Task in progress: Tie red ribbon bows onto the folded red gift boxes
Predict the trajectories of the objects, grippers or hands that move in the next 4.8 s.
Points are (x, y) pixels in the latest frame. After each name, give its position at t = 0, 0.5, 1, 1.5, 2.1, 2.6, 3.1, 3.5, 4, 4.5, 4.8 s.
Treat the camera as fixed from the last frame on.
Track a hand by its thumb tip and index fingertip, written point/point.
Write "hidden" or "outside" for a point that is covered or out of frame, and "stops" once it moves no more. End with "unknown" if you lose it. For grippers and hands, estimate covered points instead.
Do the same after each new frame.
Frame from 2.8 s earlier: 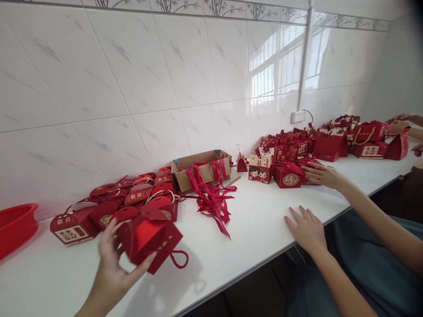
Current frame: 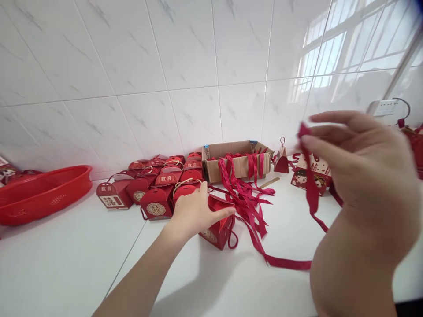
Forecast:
red gift box with gold emblem and cord handles: (218, 224) (220, 228) (218, 234) (216, 230) (215, 230) (216, 226) (218, 222) (220, 223) (220, 226) stops
red satin ribbon: (316, 251) (281, 272) (278, 272) (268, 235) (270, 236) (260, 222) (249, 204) (244, 222) (244, 222) (244, 221) (239, 212)
left hand: (229, 212)/(208, 184) (223, 226)/(223, 200) (221, 212)/(225, 218) (216, 196)/(221, 202) (219, 201)/(219, 207) (211, 190)/(208, 194) (205, 204)/(200, 211) (202, 201)/(199, 205) (202, 202)/(202, 205) (207, 199)/(202, 207) (200, 179)/(195, 181)
right hand: (292, 146)/(289, 131) (240, 204)/(233, 199) (236, 208)/(231, 204) (229, 203)/(220, 200) (230, 201)/(223, 201) (224, 182)/(225, 187) (284, 128)/(276, 143) (218, 195)/(229, 198) (218, 201)/(226, 199) (211, 199)/(216, 206) (227, 191)/(221, 193)

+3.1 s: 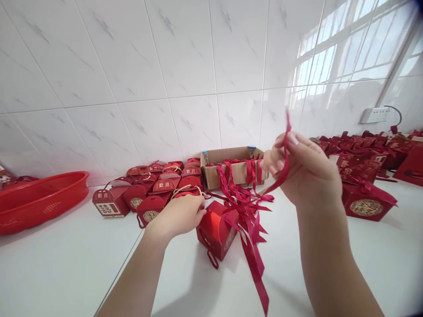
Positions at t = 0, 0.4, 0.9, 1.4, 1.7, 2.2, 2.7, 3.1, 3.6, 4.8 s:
red satin ribbon: (246, 211) (243, 229) (242, 230) (242, 228) (237, 218) (215, 207) (221, 209) (221, 209) (221, 209) (212, 215)
left hand: (203, 211)/(198, 218) (200, 207)/(198, 212) (200, 209)/(200, 212) (205, 206)/(200, 214) (198, 185)/(194, 187) (195, 186)/(197, 178) (212, 216)/(212, 207) (205, 209)/(202, 201) (201, 191)/(198, 188) (199, 176)/(200, 177)
right hand: (279, 137)/(272, 151) (217, 201)/(228, 204) (216, 207)/(225, 205) (210, 206)/(215, 212) (226, 198)/(220, 200) (235, 223)/(242, 213) (236, 218)/(238, 214) (242, 212)/(242, 208) (235, 201)/(261, 193) (225, 173)/(219, 163)

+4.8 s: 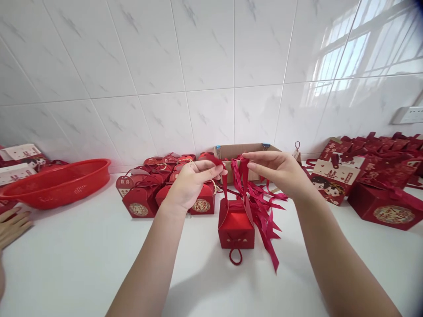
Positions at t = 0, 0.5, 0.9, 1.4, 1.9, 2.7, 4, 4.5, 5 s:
red gift box with gold emblem and cord handles: (236, 225) (234, 228) (236, 230) (232, 236) (238, 238) (239, 234) (246, 235) stops
red satin ribbon: (235, 205) (233, 209) (233, 211) (232, 213) (236, 217) (237, 212) (243, 212) (243, 215) (240, 212)
left hand: (224, 168)/(224, 168) (221, 159)/(218, 160) (222, 158)/(218, 158) (216, 156)/(211, 155) (223, 161)/(220, 161) (214, 154)/(212, 155) (206, 150)/(206, 154) (237, 166)/(233, 172) (241, 176)/(240, 168)
right hand: (250, 166)/(242, 156) (251, 164)/(248, 150) (250, 164)/(247, 152) (263, 153)/(267, 146) (256, 160)/(268, 155) (266, 152)/(269, 144) (278, 142)/(281, 147) (248, 168)/(242, 165) (247, 169)/(237, 176)

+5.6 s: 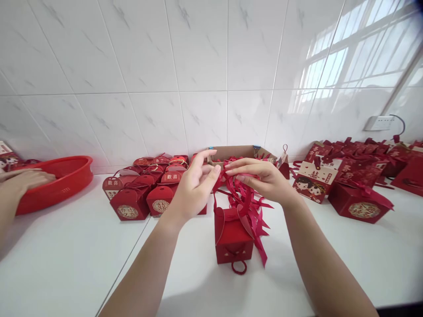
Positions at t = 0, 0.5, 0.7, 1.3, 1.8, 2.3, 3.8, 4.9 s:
red gift box with gold emblem and cord handles: (233, 236) (233, 237) (233, 239) (238, 243) (237, 246) (237, 250) (239, 256) (237, 251)
red satin ribbon: (229, 210) (231, 219) (232, 221) (236, 226) (238, 229) (236, 231) (248, 221) (243, 224)
left hand: (219, 170)/(219, 157) (172, 223)/(179, 211) (201, 219)/(201, 219) (232, 228)/(221, 216) (231, 231)/(210, 229) (228, 234)/(212, 230) (247, 220)/(245, 221) (239, 215)/(240, 214)
right hand: (240, 177)/(227, 176) (295, 212)/(296, 213) (276, 207)/(275, 200) (241, 219)/(254, 223) (250, 225)/(263, 233) (262, 230)/(265, 241) (262, 213)/(262, 216) (248, 227)/(248, 222)

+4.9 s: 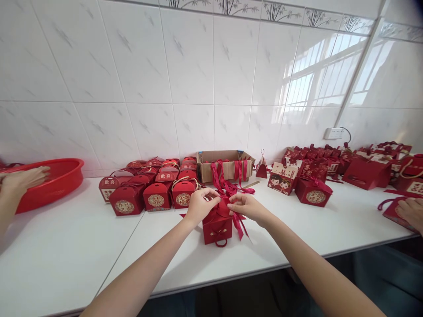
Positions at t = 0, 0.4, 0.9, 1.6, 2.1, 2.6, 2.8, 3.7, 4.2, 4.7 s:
red gift box with gold emblem and cord handles: (217, 223) (217, 225) (217, 223) (216, 228) (215, 229) (216, 229) (216, 229) (217, 232) (220, 233) (217, 243)
red satin ribbon: (223, 205) (220, 204) (217, 205) (215, 206) (216, 203) (215, 203) (214, 204) (217, 208) (218, 210) (219, 220)
left hand: (220, 199)/(221, 199) (219, 199)/(220, 199) (210, 205)/(200, 209) (213, 198)/(219, 204) (214, 203)/(211, 204) (214, 209)/(209, 208) (215, 211)/(209, 210) (213, 210)/(214, 210) (214, 208)/(213, 201) (217, 219)/(218, 220)
right hand: (226, 207)/(227, 205) (217, 207)/(216, 209) (219, 203)/(217, 204) (217, 211)/(217, 217) (214, 206)/(223, 215) (216, 207)/(219, 203) (216, 206)/(216, 203) (220, 210)/(218, 212) (218, 208)/(217, 212) (226, 216)/(223, 216)

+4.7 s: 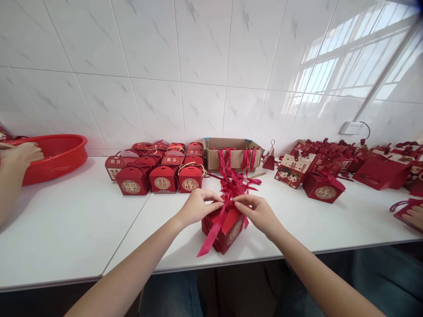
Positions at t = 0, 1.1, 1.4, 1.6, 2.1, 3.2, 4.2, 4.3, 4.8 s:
left hand: (224, 204)/(225, 205) (219, 201)/(224, 203) (218, 204)/(222, 199) (217, 206)/(219, 203) (217, 209)/(218, 208) (229, 206)/(217, 204) (233, 211)/(218, 209) (234, 212)/(220, 209) (233, 209)/(216, 207)
right hand: (234, 202)/(230, 202) (234, 211)/(215, 213) (233, 212)/(215, 215) (233, 212)/(215, 215) (234, 213)/(214, 218) (234, 206)/(231, 202) (236, 205)/(248, 199) (237, 204)/(247, 199) (237, 203)/(252, 198)

